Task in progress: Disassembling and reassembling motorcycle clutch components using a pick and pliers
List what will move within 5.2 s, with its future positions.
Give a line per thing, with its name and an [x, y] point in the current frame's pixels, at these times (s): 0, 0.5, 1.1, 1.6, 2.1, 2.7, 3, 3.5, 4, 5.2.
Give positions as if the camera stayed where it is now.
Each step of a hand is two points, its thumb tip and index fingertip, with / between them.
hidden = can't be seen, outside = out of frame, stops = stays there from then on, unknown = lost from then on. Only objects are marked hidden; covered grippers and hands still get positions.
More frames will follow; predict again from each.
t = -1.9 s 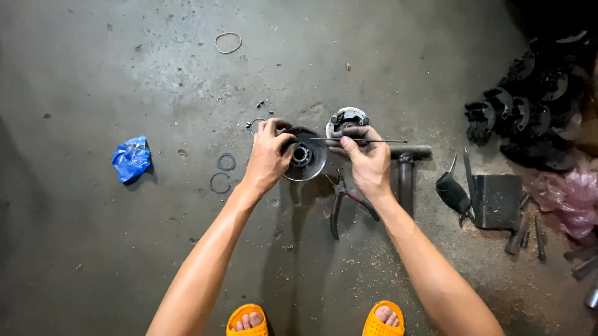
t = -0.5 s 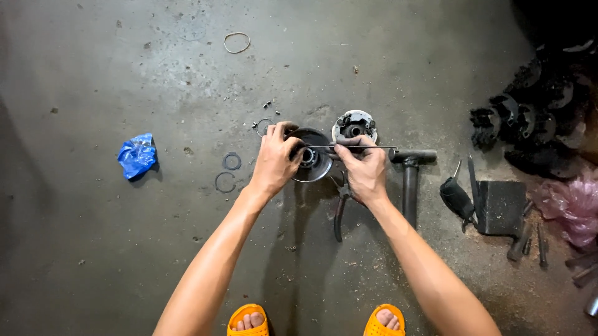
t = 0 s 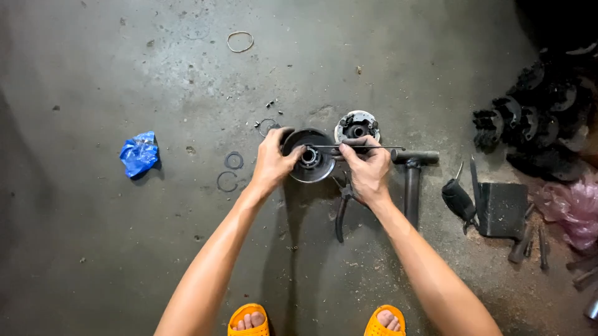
left hand: [304, 150]/[293, 129] [306, 151]/[302, 142] [307, 150]/[304, 144] [307, 149]/[305, 135] [306, 148]/[303, 138] [300, 146]/[291, 131] [306, 150]/[306, 143] [292, 132]/[290, 130] [289, 138]/[288, 136] [307, 148]/[307, 142]

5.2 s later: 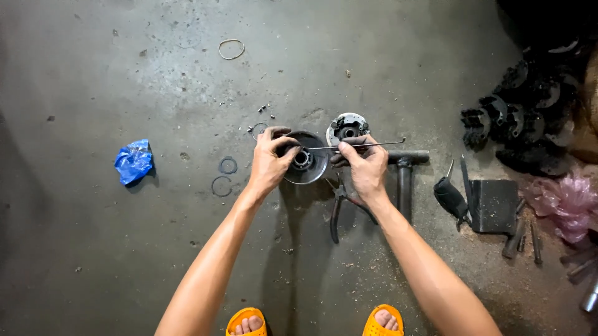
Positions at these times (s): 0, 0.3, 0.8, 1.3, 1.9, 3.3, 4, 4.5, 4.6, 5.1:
thin metal spoke pick: [356, 146] [355, 146] [347, 148] [345, 148] [343, 147] [341, 142] stops
right hand: [341, 145]/[343, 144] [339, 146]/[341, 144] [333, 146]/[336, 144] [330, 146]/[332, 146] [328, 146]/[331, 146] [325, 142]/[328, 140] [330, 143]/[332, 141] [332, 142]/[334, 141] [331, 142]/[334, 142] [326, 142]/[328, 142]

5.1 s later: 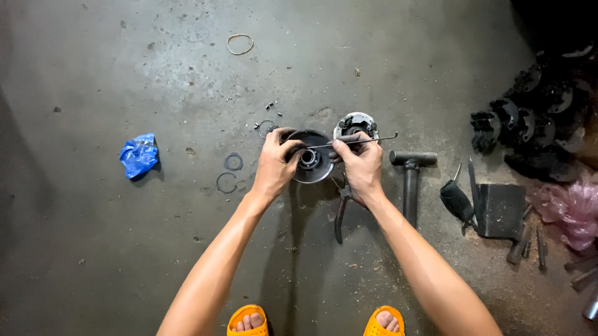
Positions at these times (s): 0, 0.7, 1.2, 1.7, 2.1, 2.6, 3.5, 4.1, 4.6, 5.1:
thin metal spoke pick: [352, 142] [366, 140] [366, 140] [360, 145] [355, 145] [356, 145] [352, 143] [352, 142] [359, 144] [353, 142]
left hand: [305, 153]/[304, 147] [294, 138]/[295, 135] [304, 150]/[302, 146] [305, 153]/[304, 147] [305, 152]/[304, 147] [305, 152]/[304, 146] [305, 151]/[300, 143] [306, 150]/[301, 143] [312, 149]/[298, 150] [298, 137]/[298, 153]
right hand: [335, 141]/[337, 142] [352, 137]/[356, 139] [351, 139]/[354, 139] [345, 144]/[349, 143] [338, 145]/[342, 144] [340, 144]/[343, 144] [335, 142]/[337, 142] [335, 141]/[338, 141] [343, 142]/[347, 144] [334, 141]/[337, 142]

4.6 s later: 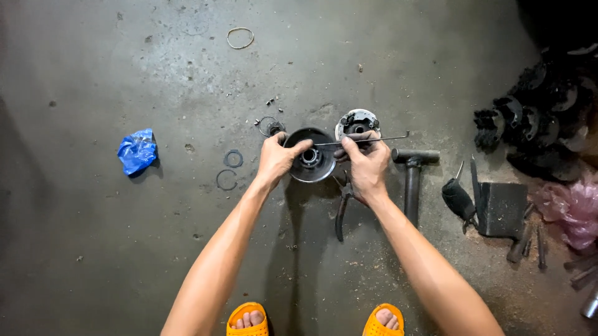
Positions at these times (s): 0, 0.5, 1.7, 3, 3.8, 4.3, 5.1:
thin metal spoke pick: [361, 141] [355, 139] [350, 135] [353, 140] [354, 142] [360, 143] [353, 146]
left hand: [313, 146]/[299, 147] [299, 133]/[299, 150] [296, 134]/[298, 150] [267, 187]/[267, 179] [298, 145]/[295, 143] [305, 148]/[303, 143] [306, 151]/[304, 145]
right hand: [345, 139]/[349, 141] [335, 138]/[339, 139] [330, 139]/[333, 136] [339, 144]/[341, 140] [340, 145]/[342, 141] [341, 140]/[343, 139] [337, 146]/[340, 146]

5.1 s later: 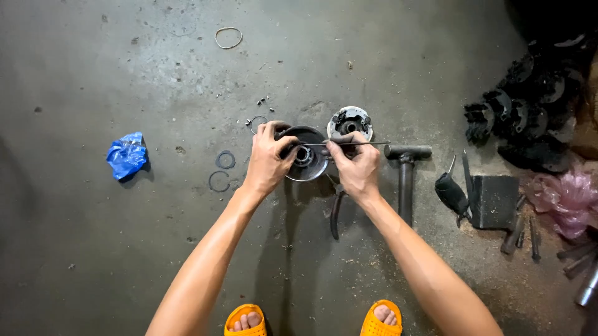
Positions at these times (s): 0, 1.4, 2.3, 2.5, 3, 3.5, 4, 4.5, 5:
thin metal spoke pick: [346, 144] [344, 138] [344, 136] [345, 133] [352, 133] [351, 135] [354, 139] stops
left hand: [298, 150]/[297, 144] [300, 147]/[294, 141] [294, 134]/[296, 147] [292, 134]/[294, 148] [285, 145]/[286, 146] [242, 161]/[240, 158] [248, 175]/[242, 170] [255, 150]/[261, 143] [296, 145]/[294, 140]
right hand: [329, 144]/[332, 143] [322, 140]/[326, 139] [325, 138]/[328, 137] [327, 136]/[328, 136] [334, 135]/[338, 133] [335, 136]/[337, 133] [333, 138]/[338, 135] [332, 142]/[336, 141] [332, 142]/[336, 140]

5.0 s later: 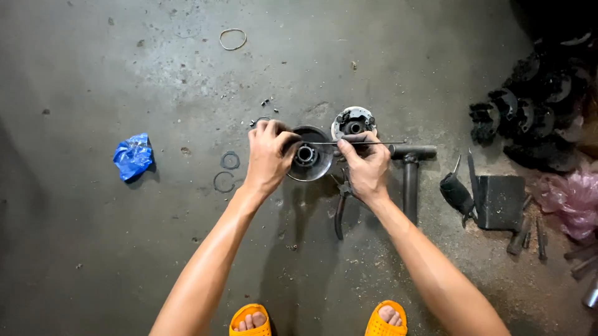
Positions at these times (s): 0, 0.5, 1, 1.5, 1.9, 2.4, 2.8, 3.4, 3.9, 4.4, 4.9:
left hand: [301, 145]/[299, 140] [301, 146]/[301, 143] [303, 150]/[300, 143] [302, 149]/[294, 137] [301, 147]/[296, 139] [301, 146]/[295, 146] [301, 147]/[297, 144] [296, 159]/[294, 155] [222, 154]/[222, 153] [253, 163]/[247, 158] [268, 143]/[267, 138]

